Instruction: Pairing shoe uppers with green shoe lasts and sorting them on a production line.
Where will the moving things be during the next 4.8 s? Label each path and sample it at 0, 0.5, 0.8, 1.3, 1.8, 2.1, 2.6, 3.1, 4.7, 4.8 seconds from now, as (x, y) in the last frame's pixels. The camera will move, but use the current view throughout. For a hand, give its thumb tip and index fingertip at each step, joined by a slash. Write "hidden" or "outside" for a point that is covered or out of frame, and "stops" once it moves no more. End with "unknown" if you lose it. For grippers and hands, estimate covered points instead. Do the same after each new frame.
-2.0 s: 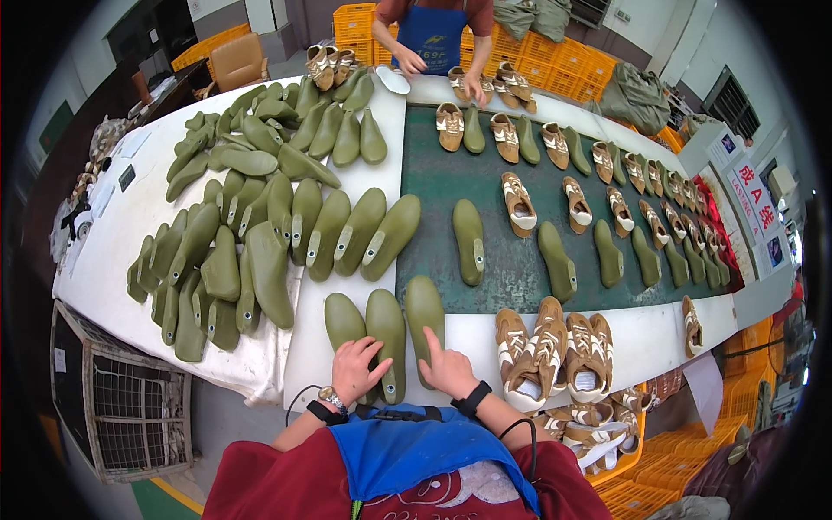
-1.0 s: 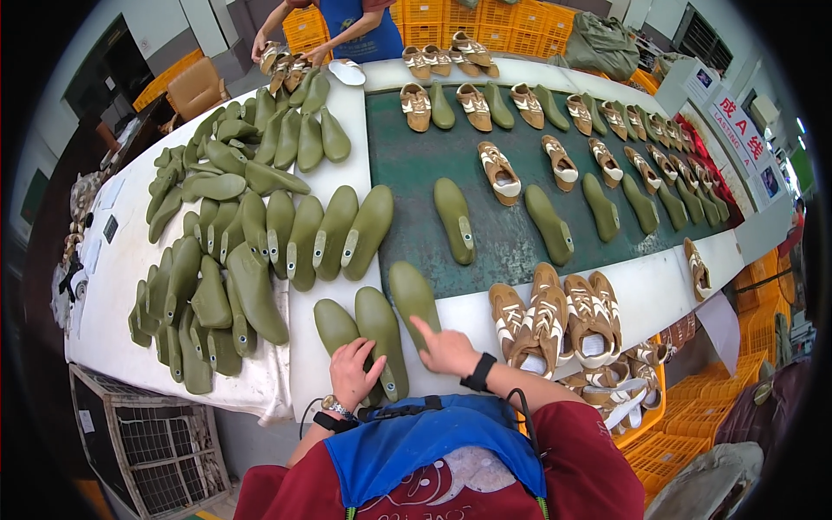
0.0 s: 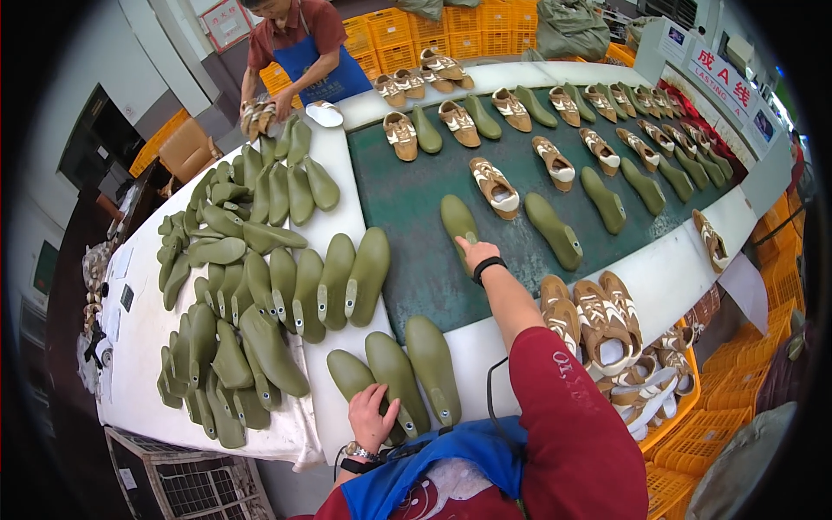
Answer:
green shoe last: (460, 231) (468, 247) stops
brown and white shoe upper: (559, 312) (559, 312) (556, 339) (557, 339) (532, 265) (454, 278) (445, 197) stops
brown and white shoe upper: hidden hidden hidden hidden (228, 267) (228, 267) (228, 267) (228, 267) (228, 276) (237, 284)
left hand: (396, 403)/(384, 389) (391, 397)/(380, 384) (391, 395)/(382, 383) (392, 395)/(381, 383) (393, 396)/(382, 385) (393, 399)/(382, 388) (390, 398)/(382, 389) (388, 392)/(384, 385) (192, 304)/(208, 310) (200, 316)/(217, 320)
right hand: (470, 255)/(457, 239) (516, 380)/(527, 373) (530, 407)/(535, 393) (577, 376)/(571, 363) (590, 294)/(545, 293) (458, 303)/(464, 299) (425, 295)/(421, 282) (427, 398)/(423, 371) (432, 387)/(427, 352) (429, 377)/(423, 338)

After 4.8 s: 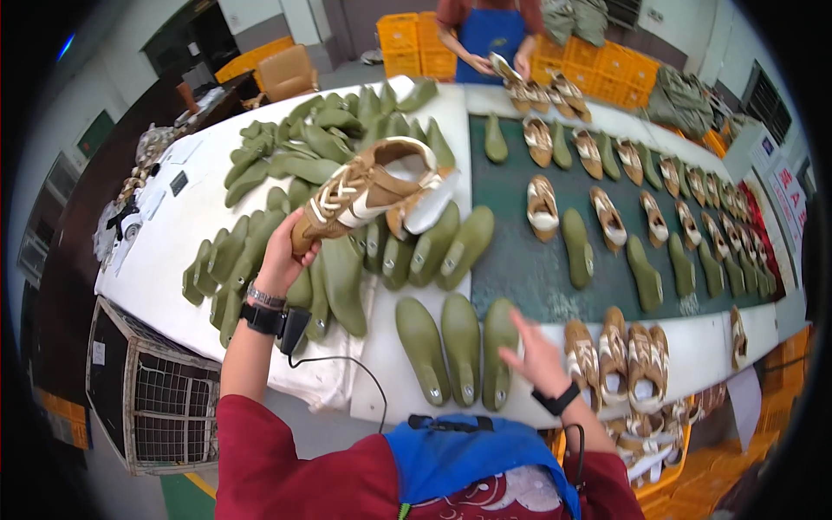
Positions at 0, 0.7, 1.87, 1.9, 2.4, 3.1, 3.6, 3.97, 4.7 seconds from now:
brown and white shoe upper: (364, 192) (549, 328) (544, 369) (544, 369) (544, 369) (541, 362) (535, 358) (529, 357) (526, 356)
green shoe last: (498, 351) (498, 351) (510, 273) (510, 268) (512, 245) (541, 249) stops
left hand: (298, 209)/(315, 221) (450, 337)/(441, 316) (465, 366)/(451, 346) (465, 366)/(451, 347) (459, 365)/(446, 344) (463, 359)/(459, 339) stops
right hand: (503, 353)/(514, 315) (539, 389)/(554, 375) (516, 294)/(510, 284) (518, 289)/(512, 279) (515, 279)/(510, 268) (517, 414)/(527, 404) stops

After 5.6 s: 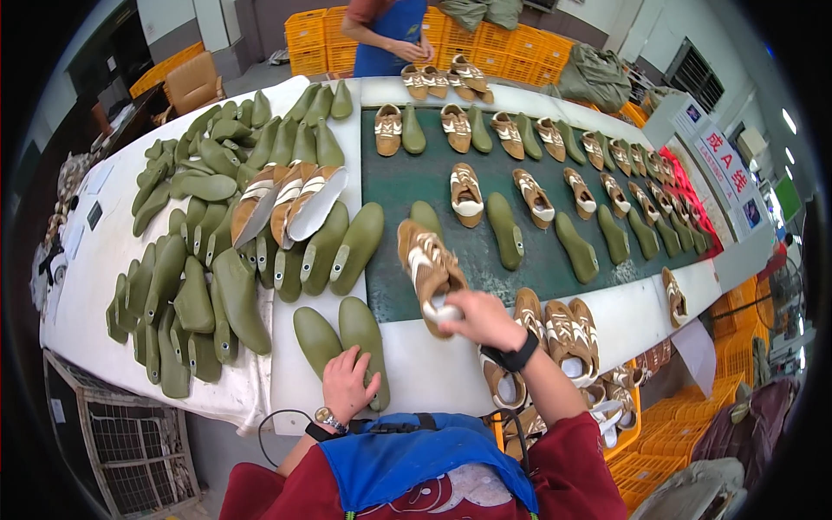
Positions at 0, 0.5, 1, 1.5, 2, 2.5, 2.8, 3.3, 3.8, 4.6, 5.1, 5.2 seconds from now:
brown and white shoe upper: (433, 276) (390, 189) (398, 189) stops
green shoe last: (356, 247) (356, 247) (361, 245) (376, 264) (401, 261) (412, 280) (409, 341) (397, 346) (383, 358) stops
left hand: (375, 376)/(366, 355) (377, 379)/(368, 360) (376, 377)/(368, 360) (364, 376)/(364, 362) (365, 377)/(365, 362) (352, 373)/(354, 359) (352, 367)/(352, 352) (348, 366)/(348, 351) (330, 370)/(332, 354) (333, 368)/(335, 353) (331, 369)/(334, 354) (326, 368)/(329, 353)
right hand: (444, 327)/(447, 306) (387, 225)/(387, 206) (341, 265)/(345, 255) (385, 302)/(377, 289) (377, 287)/(384, 268) (414, 285)/(419, 275) (394, 387)/(386, 360) (366, 388)/(395, 332) (356, 399)/(377, 343) (414, 423)/(413, 403) (516, 474)/(517, 484) (537, 456)/(534, 466)

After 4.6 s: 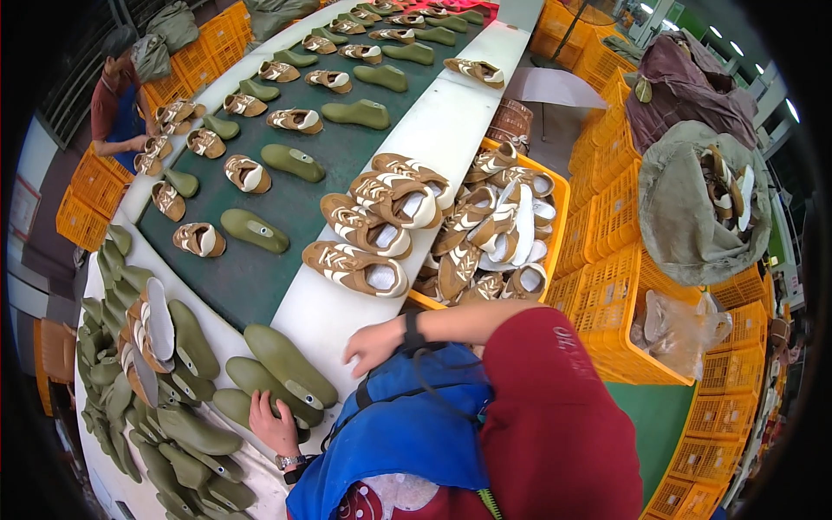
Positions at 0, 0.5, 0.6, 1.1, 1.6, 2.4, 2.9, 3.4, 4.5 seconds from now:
brown and white shoe upper: (491, 164) (491, 164) (491, 164) (487, 168) (483, 199) (483, 213) (483, 213) (483, 213) hidden
left hand: (278, 404)/(266, 394) (276, 406)/(265, 395) (275, 409)/(264, 398) (402, 286)/(399, 263) (502, 227)/(500, 200) (498, 252)/(489, 226) (509, 229)/(491, 205) (509, 252)/(504, 239) (508, 261)/(506, 253)
right hand: (357, 378)/(346, 363) (507, 315)/(518, 320) (504, 285)/(512, 294) (498, 150)/(499, 153) (490, 199)/(498, 203) (462, 183)/(458, 179) (494, 209)/(494, 205) unknown

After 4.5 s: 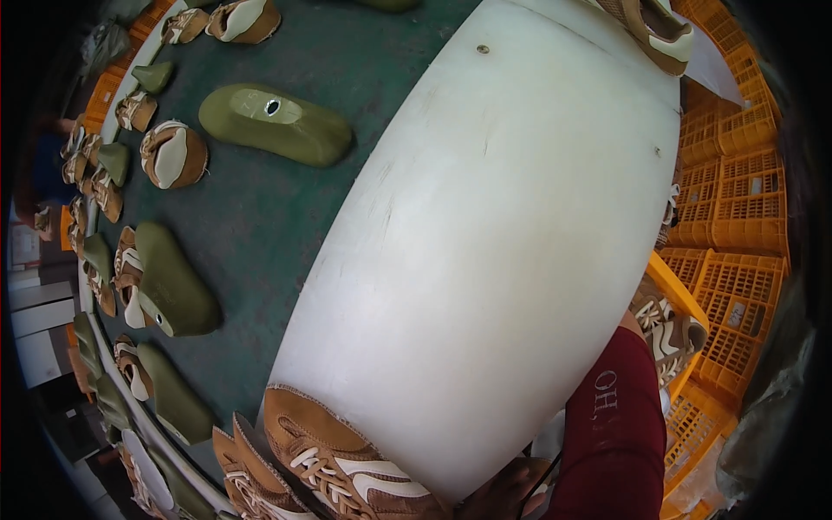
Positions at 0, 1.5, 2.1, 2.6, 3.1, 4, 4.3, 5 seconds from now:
brown and white shoe upper: hidden hidden hidden hidden hidden (607, 311) (630, 310) hidden
left hand: (528, 508)/(537, 487) (494, 503)/(508, 487) (487, 492)/(504, 476) (491, 500)/(510, 483) (495, 488)/(526, 475) (479, 503)/(520, 495) (478, 497)/(522, 489) unknown
right hand: (430, 209)/(433, 200) (535, 270)/(536, 266) (530, 264)/(531, 262) (526, 262)/(527, 260) (527, 246)/(526, 240) (636, 318)/(636, 307) (655, 344)/(653, 330) unknown

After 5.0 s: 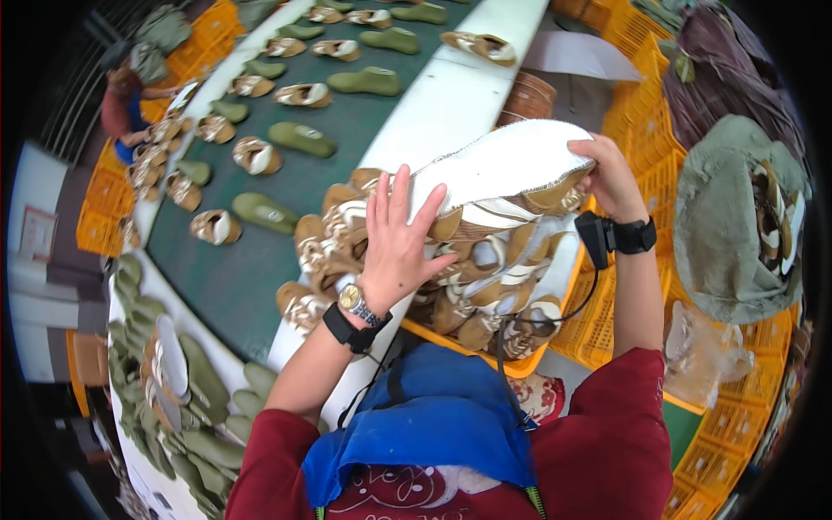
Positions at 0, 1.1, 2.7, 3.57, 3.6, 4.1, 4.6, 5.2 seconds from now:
green shoe last: (261, 382) (261, 382) (261, 382) (261, 382) (261, 382) (261, 382) (285, 386) (250, 285)
brown and white shoe upper: (501, 179) (280, 353) (266, 398) (278, 405) (280, 407) (215, 473) (199, 467) (234, 463)
left hand: (440, 254)/(437, 187) (287, 359)/(260, 333) (231, 377)/(250, 360) (241, 383)/(256, 367) (242, 384)/(256, 368) (213, 491)/(202, 497) (213, 483)/(204, 464) (240, 486)/(236, 467)
right hand: (573, 140)/(562, 145) (293, 347)/(279, 342) (249, 356)/(253, 354) (258, 362)/(259, 358) (259, 364)/(260, 359) (240, 391)/(227, 381) (304, 415)/(300, 403) (259, 300)/(244, 280)

